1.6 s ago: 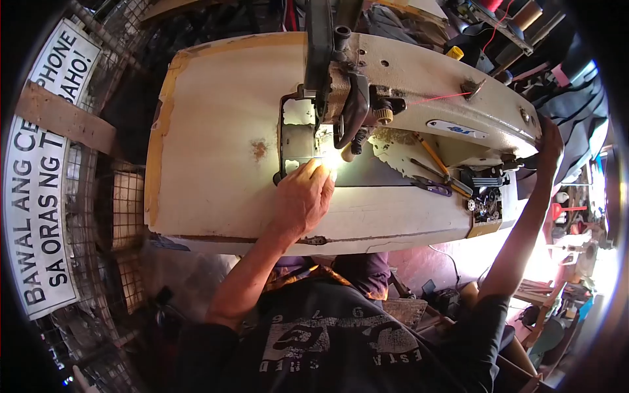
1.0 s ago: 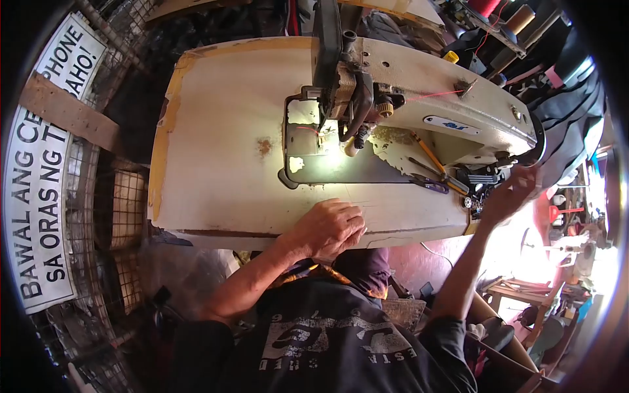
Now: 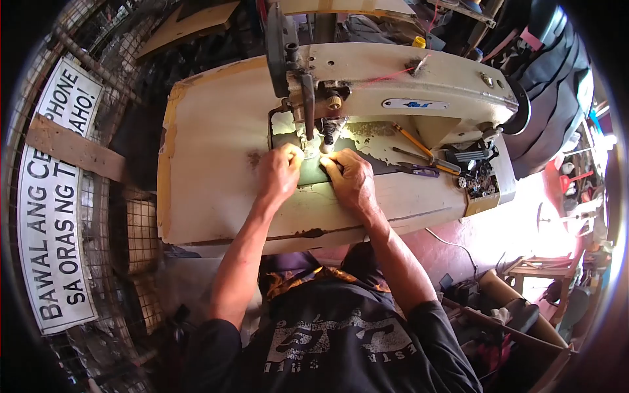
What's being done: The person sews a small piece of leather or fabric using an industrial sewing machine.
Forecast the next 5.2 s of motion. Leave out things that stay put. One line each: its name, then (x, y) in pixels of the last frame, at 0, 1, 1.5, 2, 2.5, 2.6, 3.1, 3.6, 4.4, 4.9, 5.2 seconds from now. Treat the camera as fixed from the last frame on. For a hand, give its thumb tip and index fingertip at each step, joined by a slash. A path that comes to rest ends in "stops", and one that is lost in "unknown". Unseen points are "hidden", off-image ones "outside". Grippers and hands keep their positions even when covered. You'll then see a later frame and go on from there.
yellow-handled screwdriver: (433, 163) (433, 163) (433, 163) (441, 174) hidden hidden hidden hidden hidden hidden hidden
red sewing thread end: (311, 157) (281, 154) (270, 121) (247, 113) stops
left hand: (298, 155)/(298, 157) (258, 155)/(254, 157) (247, 117)/(250, 103) (276, 142)/(284, 132) (295, 159)/(296, 153) (293, 158)/(294, 153) (300, 150)/(299, 150) (296, 152)/(298, 147) (297, 157)/(303, 147) (295, 157)/(302, 153) (294, 155)/(299, 154)
right hand: (325, 162)/(329, 160) (297, 177)/(299, 150) (454, 178)/(447, 159) (461, 196)/(455, 169) (301, 183)/(305, 181) (293, 181)/(296, 181) (286, 163)/(294, 164) (297, 159)/(289, 158) (302, 169)/(293, 163) (304, 159)/(305, 158) (298, 157)/(298, 156)

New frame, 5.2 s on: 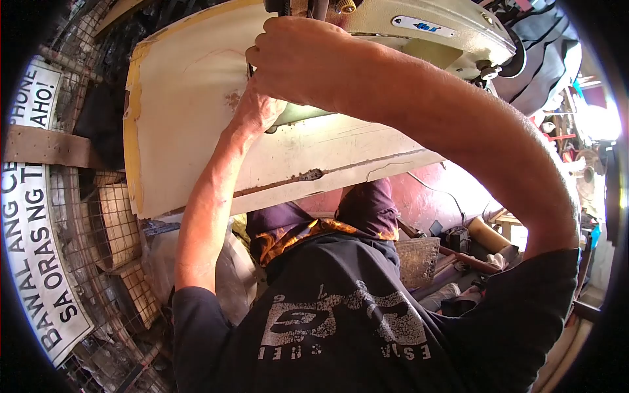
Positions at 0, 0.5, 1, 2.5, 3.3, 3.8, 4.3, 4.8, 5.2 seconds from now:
yellow-handled screwdriver: hidden hidden hidden (406, 73) hidden hidden (425, 85) stops
left hand: (281, 88)/(288, 86) (289, 97)/(293, 89) (283, 100)/(289, 93) (261, 82)/(260, 60) (260, 81)/(256, 56) (259, 78)/(255, 52) (247, 71)/(242, 44) unknown
right hand: (292, 82)/(292, 80) (286, 80)/(289, 82) (287, 77)/(296, 81) (412, 88)/(422, 79) (410, 78)/(410, 60) (415, 98)/(406, 76) (401, 95)/(407, 81) (404, 99)/(406, 85) (407, 102)/(409, 88)

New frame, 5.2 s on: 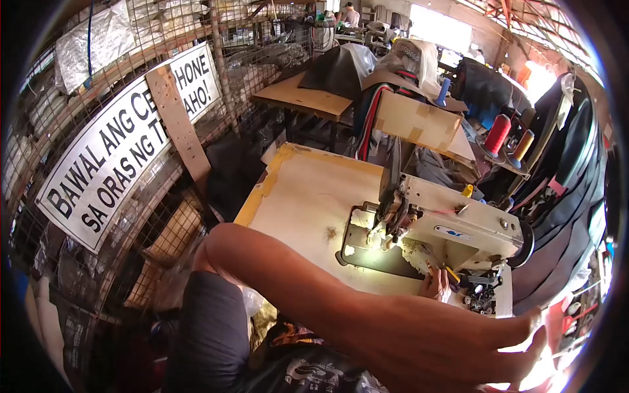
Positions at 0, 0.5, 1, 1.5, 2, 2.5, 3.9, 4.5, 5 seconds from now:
left hand: (490, 392)/(526, 390) (488, 370)/(528, 361) outside outside/(472, 377) outside (394, 172)/(402, 175) (265, 190)/(263, 169) (349, 226)/(358, 210) outside

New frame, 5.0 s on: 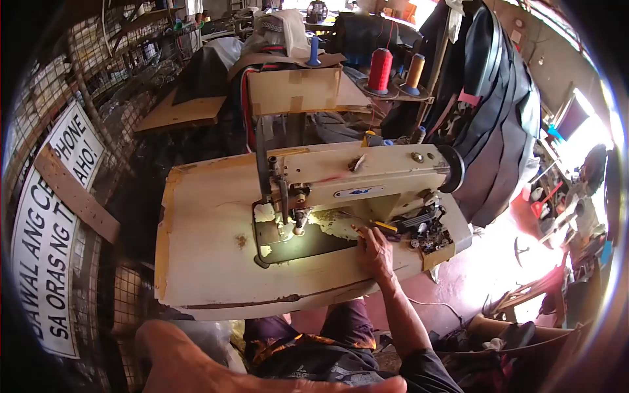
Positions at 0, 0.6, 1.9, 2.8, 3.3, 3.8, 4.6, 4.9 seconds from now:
orange pencil: (358, 230) (358, 230) (358, 230) (358, 230) (475, 351) hidden hidden (429, 300)
left hand: outside outside (215, 216)/(253, 209) (201, 269)/(226, 297) (193, 371)/(165, 275) outside outside (344, 347)/(330, 242)
right hand: (361, 239)/(363, 231) (361, 238)/(363, 229) (361, 238)/(361, 229) (362, 237)/(364, 231) (428, 320)/(417, 299) outside (450, 309)/(465, 292) (434, 288)/(439, 284)

